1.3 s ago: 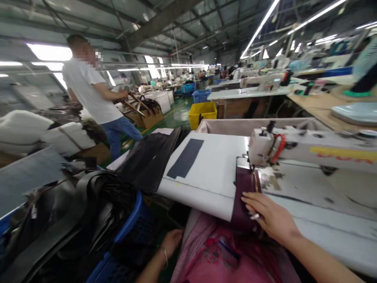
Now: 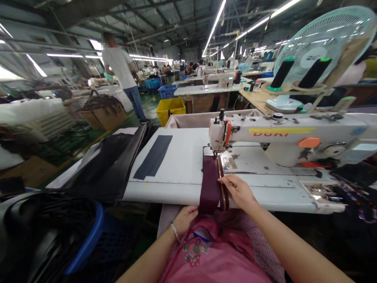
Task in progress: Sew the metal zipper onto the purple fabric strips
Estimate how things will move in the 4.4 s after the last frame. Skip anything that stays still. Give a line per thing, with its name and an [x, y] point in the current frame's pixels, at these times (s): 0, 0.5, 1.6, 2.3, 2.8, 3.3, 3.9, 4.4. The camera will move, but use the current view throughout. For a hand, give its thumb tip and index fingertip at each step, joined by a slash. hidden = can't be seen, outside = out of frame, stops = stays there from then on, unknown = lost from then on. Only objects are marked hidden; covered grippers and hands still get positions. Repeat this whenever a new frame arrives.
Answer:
purple fabric strip: [210, 185] [213, 182] [215, 194] [215, 195] [216, 197] [212, 178] [215, 184] [215, 181]
metal thread snips: hidden [235, 207] [239, 213] [247, 214] [241, 209] [234, 215] [236, 212] [235, 206]
right hand: [226, 181]/[220, 182] [231, 198]/[222, 194] [224, 214]/[227, 224] [238, 202]/[229, 196] [231, 199]/[225, 192] [237, 205]/[223, 194] [237, 202]/[227, 202] [235, 196]/[227, 199]

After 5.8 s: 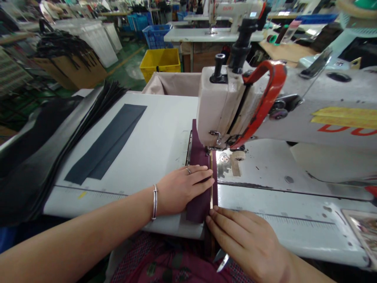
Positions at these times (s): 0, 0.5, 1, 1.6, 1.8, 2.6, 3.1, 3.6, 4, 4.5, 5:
metal zipper with purple tape: [212, 195] [212, 194] [211, 206] [211, 206] [212, 207] [211, 185] [211, 182] [212, 183] [212, 194] [211, 204] [211, 207]
purple fabric strip: [199, 171] [199, 157] [201, 154] [200, 152] [200, 153] [200, 162] [200, 156] [199, 149] [198, 144] stops
metal thread snips: [222, 260] [221, 257] hidden hidden hidden [220, 251] [221, 242] [219, 224] [217, 207] [215, 197] [215, 196]
left hand: [197, 195]/[215, 183] [201, 196]/[215, 181] [186, 165]/[197, 163] [191, 169]/[195, 160] [200, 175]/[200, 165] [207, 202]/[213, 194] [206, 199]/[213, 189] [210, 186]/[215, 175] [210, 173]/[213, 167] [207, 169]/[207, 163] [205, 168]/[207, 163]
right hand: [226, 239]/[208, 223] [225, 235]/[207, 219] [223, 173]/[207, 161] [204, 168]/[200, 166] [207, 168]/[202, 167] [222, 232]/[206, 215] [225, 224]/[209, 209] [219, 210]/[209, 196] [216, 195]/[209, 182] [214, 188]/[207, 173] [213, 188]/[207, 174]

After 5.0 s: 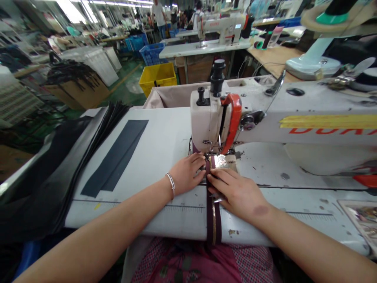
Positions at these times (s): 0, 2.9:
metal zipper with purple tape: [214, 208] [233, 186]
purple fabric strip: [197, 148] [167, 140]
metal thread snips: [217, 198] outside
left hand: [205, 172]/[207, 168] [192, 166]/[202, 155]
right hand: [214, 191]/[208, 177] outside

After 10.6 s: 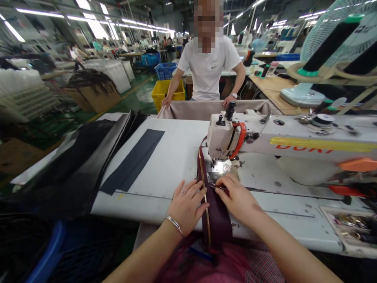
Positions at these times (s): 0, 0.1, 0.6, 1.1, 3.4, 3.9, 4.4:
purple fabric strip with dark backing: [136, 160] [136, 160] [136, 160] [136, 160] [134, 160] [130, 161] [115, 137]
left hand: [209, 205]/[209, 191] [209, 204]/[208, 190] [208, 204]/[208, 190] [208, 203]/[208, 190] [138, 155]/[131, 154] [137, 150]/[133, 151] [132, 153]/[131, 147]
right hand: [220, 189]/[219, 188] [218, 188]/[217, 187] [215, 183]/[215, 184] [215, 184]/[214, 181] unknown

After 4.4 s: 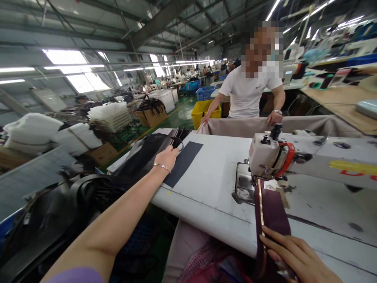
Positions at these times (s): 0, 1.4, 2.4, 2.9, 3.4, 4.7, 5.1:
metal zipper with purple tape: hidden [262, 215] [263, 214] [263, 211] [268, 214] [275, 206] [275, 206]
purple fabric strip: hidden [276, 214] [277, 215] [277, 213] [283, 213] [294, 220] [294, 220]
purple fabric strip with dark backing: [175, 145] [187, 184] [189, 163] [198, 157] stops
purple fabric strip with dark backing: [184, 162] [184, 162] [184, 162] [208, 143] [210, 148] [223, 218] [244, 231]
left hand: [179, 159]/[179, 154] [199, 157]/[197, 156] [179, 139]/[178, 139] [194, 152]/[191, 149] [202, 148]/[200, 147] [208, 187]/[217, 170] [226, 198]/[233, 192]

